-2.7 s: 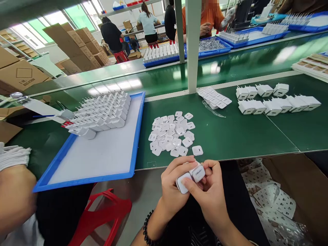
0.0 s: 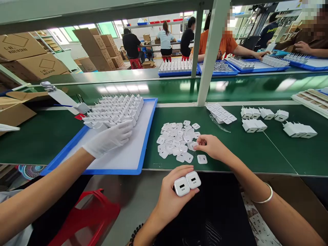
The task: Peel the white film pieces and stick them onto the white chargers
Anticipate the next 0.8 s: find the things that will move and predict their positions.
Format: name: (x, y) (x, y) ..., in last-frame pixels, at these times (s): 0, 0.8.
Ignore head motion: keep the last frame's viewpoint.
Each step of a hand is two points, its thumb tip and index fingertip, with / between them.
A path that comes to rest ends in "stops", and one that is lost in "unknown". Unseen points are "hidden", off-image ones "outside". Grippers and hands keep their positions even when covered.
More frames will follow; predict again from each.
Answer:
pair of white chargers: (187, 183) (194, 169)
white film piece: (193, 146) (207, 169)
left hand: (196, 189)/(195, 171) (201, 171)/(200, 157)
right hand: (193, 147)/(199, 148) (209, 166)/(214, 180)

